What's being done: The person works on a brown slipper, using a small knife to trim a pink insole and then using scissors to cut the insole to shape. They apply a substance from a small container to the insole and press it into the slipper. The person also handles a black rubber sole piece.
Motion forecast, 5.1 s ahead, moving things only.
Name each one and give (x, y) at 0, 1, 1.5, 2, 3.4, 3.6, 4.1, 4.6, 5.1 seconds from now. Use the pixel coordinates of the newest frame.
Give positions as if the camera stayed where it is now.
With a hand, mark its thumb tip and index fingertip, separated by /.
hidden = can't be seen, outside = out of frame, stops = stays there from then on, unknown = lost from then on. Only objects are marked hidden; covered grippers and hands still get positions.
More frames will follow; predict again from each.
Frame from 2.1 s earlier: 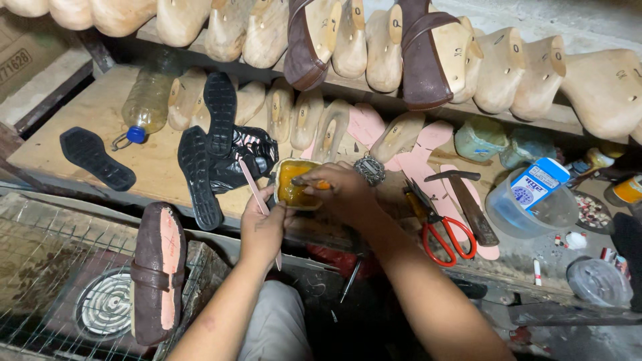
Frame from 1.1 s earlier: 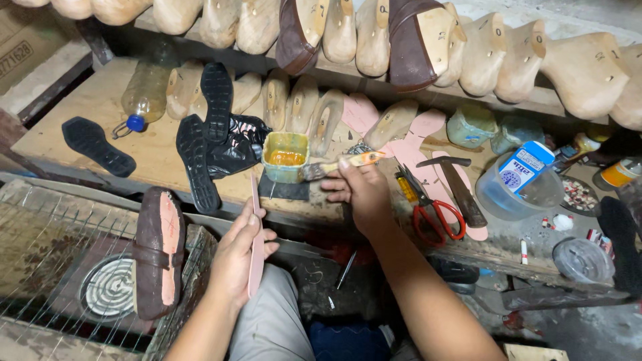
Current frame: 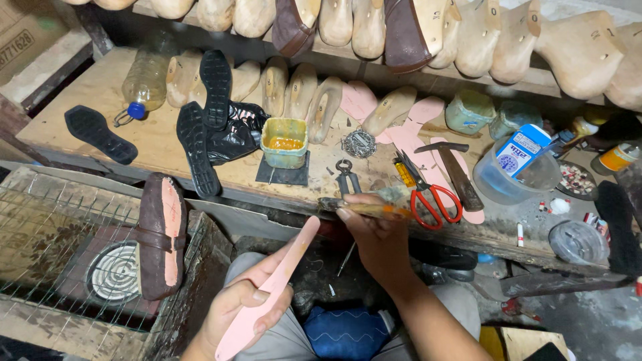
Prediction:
orange-handled glue brush: (363, 209) (336, 235) (329, 248) (330, 249) (320, 269) (321, 277) (322, 273) (344, 247) (305, 126)
pink insole: (271, 288) (291, 249) (296, 249) (297, 240) (285, 217) (282, 212) (276, 217) (245, 206) (249, 215)
left hand: (257, 297)/(307, 232) (289, 280)/(293, 239) (293, 284)/(300, 242) (294, 286)/(298, 235) (273, 253)/(288, 226) (275, 244)/(286, 227) (276, 239)/(283, 227) (262, 230)/(264, 226) (258, 240)/(262, 233)
right hand: (344, 217)/(346, 205) (318, 253)/(320, 240) (316, 256)/(313, 250) (316, 264)/(313, 253) (305, 278)/(294, 256) (310, 287)/(300, 269) (310, 275)/(308, 259) (320, 254)/(320, 243) (296, 133)/(304, 126)

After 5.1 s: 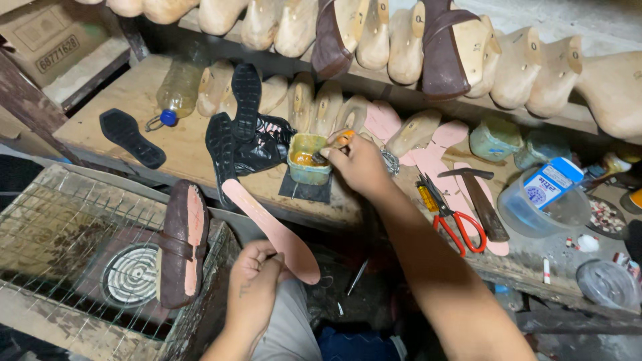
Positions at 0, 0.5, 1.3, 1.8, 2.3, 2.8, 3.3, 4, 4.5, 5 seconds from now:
orange-handled glue brush: (334, 146) (322, 143) (351, 238) (378, 285) (364, 322) (371, 290) (360, 318) (365, 278) (344, 293) (372, 237)
pink insole: (273, 231) (264, 231) (264, 217) (278, 216) (283, 219) (318, 247) (316, 248) (317, 271) (309, 286) (311, 296)
left hand: (280, 257)/(284, 250) (269, 255)/(276, 245) (282, 242)/(282, 239) (291, 242)/(294, 238) (293, 243)/(296, 241) (310, 271)/(321, 262) (300, 267)/(319, 261) (304, 310)/(317, 275) (298, 321)/(298, 254) (301, 330)/(298, 261)
right hand: (326, 152)/(332, 146) (314, 152)/(324, 147) (336, 250)/(340, 239) (352, 293)/(354, 283) (349, 320)/(345, 308) (354, 292)/(353, 276) (342, 320)/(334, 304) (348, 274)/(350, 262) (330, 290)/(323, 273) (354, 244)/(359, 229)

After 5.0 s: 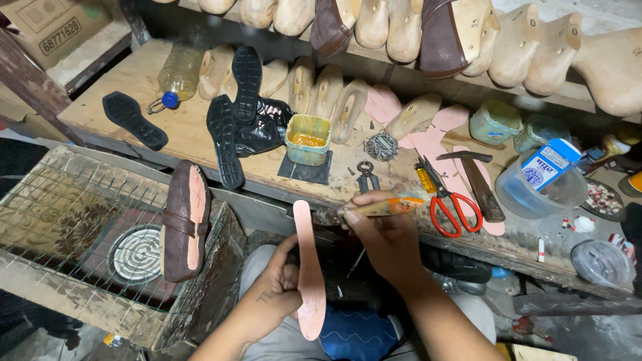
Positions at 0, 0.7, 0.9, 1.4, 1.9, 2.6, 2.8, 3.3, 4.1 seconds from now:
orange-handled glue brush: (368, 210) (351, 153) stops
pink insole: (309, 270) (290, 261) (294, 258) (325, 256) (398, 263) (414, 342) (457, 295) (497, 335) (459, 342)
brown slipper on wooden last: (186, 221) (186, 221) (186, 221) (186, 221) (185, 209) (169, 219) (183, 217) (359, 304) (348, 299)
left hand: (300, 301)/(297, 236) (287, 290)/(273, 233) (290, 287)/(296, 253) (293, 284)/(305, 264) (204, 240)/(155, 237) (171, 232)/(143, 230) (184, 250)/(171, 229) (338, 317)/(345, 293) (325, 293)/(323, 283)
right hand: (351, 218)/(356, 203) (363, 153)/(352, 157) (347, 171)/(336, 175) (336, 242)/(324, 234) (437, 233)/(393, 213) (440, 339)/(401, 306) (484, 293)/(447, 259) (556, 348)/(505, 294) (507, 338)/(453, 297)

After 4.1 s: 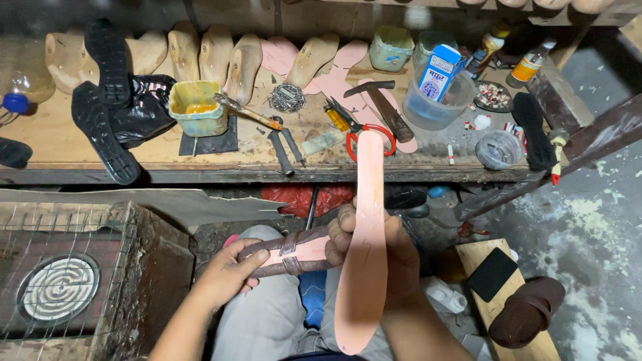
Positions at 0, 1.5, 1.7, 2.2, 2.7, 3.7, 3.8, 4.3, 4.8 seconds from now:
pink insole: (365, 243) (300, 252) (297, 251) (295, 250) (293, 251) (301, 251) (301, 251) (303, 258) (291, 265)
left hand: (265, 254)/(265, 247) (263, 276)/(238, 229) (262, 275)/(238, 225) (264, 268)/(240, 228) (258, 255)/(243, 231) (251, 257)/(242, 235) (251, 260)/(242, 236) (254, 269)/(245, 239) (279, 271)/(242, 235)
right hand: (402, 223)/(354, 206) (316, 267)/(312, 243) (308, 265)/(302, 241) (306, 263)/(299, 242) (315, 256)/(316, 228) (355, 239)/(360, 235) (359, 240)/(363, 225) (351, 246)/(356, 219) (301, 263)/(311, 226)

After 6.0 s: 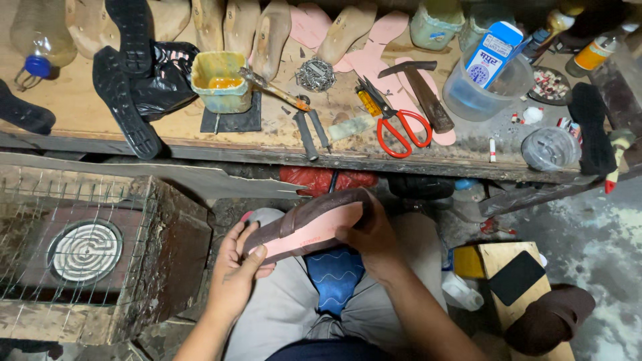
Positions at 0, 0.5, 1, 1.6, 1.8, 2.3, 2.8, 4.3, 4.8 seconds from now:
pink insole: (306, 235) (297, 225) (256, 219) (295, 228) (291, 229) (305, 252) (311, 266) (331, 238) (336, 236)
brown slipper on wooden last: (304, 227) (295, 214) (257, 217) (282, 224) (282, 228) (297, 244) (307, 258) (319, 234) (324, 233)
wooden-handled hammer: (423, 92) (423, 92) (423, 92) (423, 92) (423, 92) (423, 92) (423, 92) (421, 87) (415, 220)
left hand: (260, 247)/(243, 222) (253, 246)/(221, 214) (266, 228)/(265, 190) (298, 246)/(270, 184) (300, 246)/(277, 189) (312, 276)/(300, 207) (318, 289)/(310, 222) (332, 266)/(334, 209) (325, 264)/(355, 215)
right hand: (341, 233)/(353, 188) (306, 211)/(323, 149) (272, 225)/(286, 171) (304, 208)/(312, 177) (317, 212)/(325, 197) (310, 233)/(333, 176) (307, 239)/(309, 208) (420, 108)/(442, 100) (418, 248)/(415, 237)

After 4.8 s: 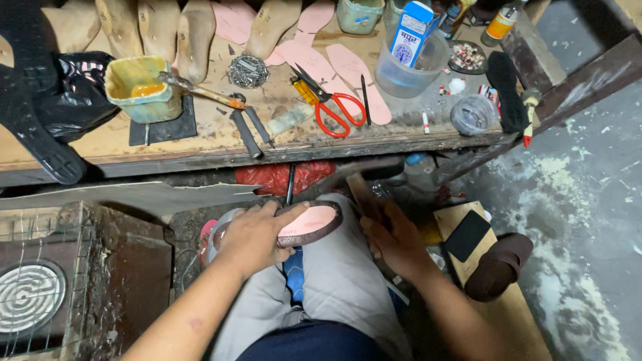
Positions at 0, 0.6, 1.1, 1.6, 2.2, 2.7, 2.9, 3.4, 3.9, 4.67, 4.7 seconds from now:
pink insole: (291, 227) (294, 228) (293, 229) (279, 227) (279, 225) (281, 228) (283, 227) (290, 243) (229, 205) hidden hidden
brown slipper on wooden last: (279, 227) (282, 229) (281, 230) (279, 229) (279, 227) (281, 229) (283, 229) (287, 240) (238, 206) (328, 75) (341, 51)
wooden-handled hammer: (363, 199) (380, 225) (369, 215) (345, 213) (300, 231) (281, 239) (293, 219) (342, 107) (339, 108) hidden hidden
left hand: (285, 256)/(306, 203) (289, 258)/(313, 210) (287, 262)/(313, 212) (246, 228)/(224, 219) (248, 227)/(237, 226) (232, 227)/(238, 219) (238, 231)/(238, 222) (287, 268)/(275, 217) (248, 252)/(209, 198) (190, 224)/(201, 222) (185, 223)/(197, 224)
right hand: (370, 224)/(367, 214) (368, 241)/(385, 231) (369, 243)/(375, 232) (349, 247)/(360, 239) (311, 260)/(324, 250) (281, 266)/(275, 235) (298, 238)/(306, 226) (349, 132)/(361, 109) (325, 155)/(333, 157) (351, 145)/(341, 130) (365, 122)/(353, 108)

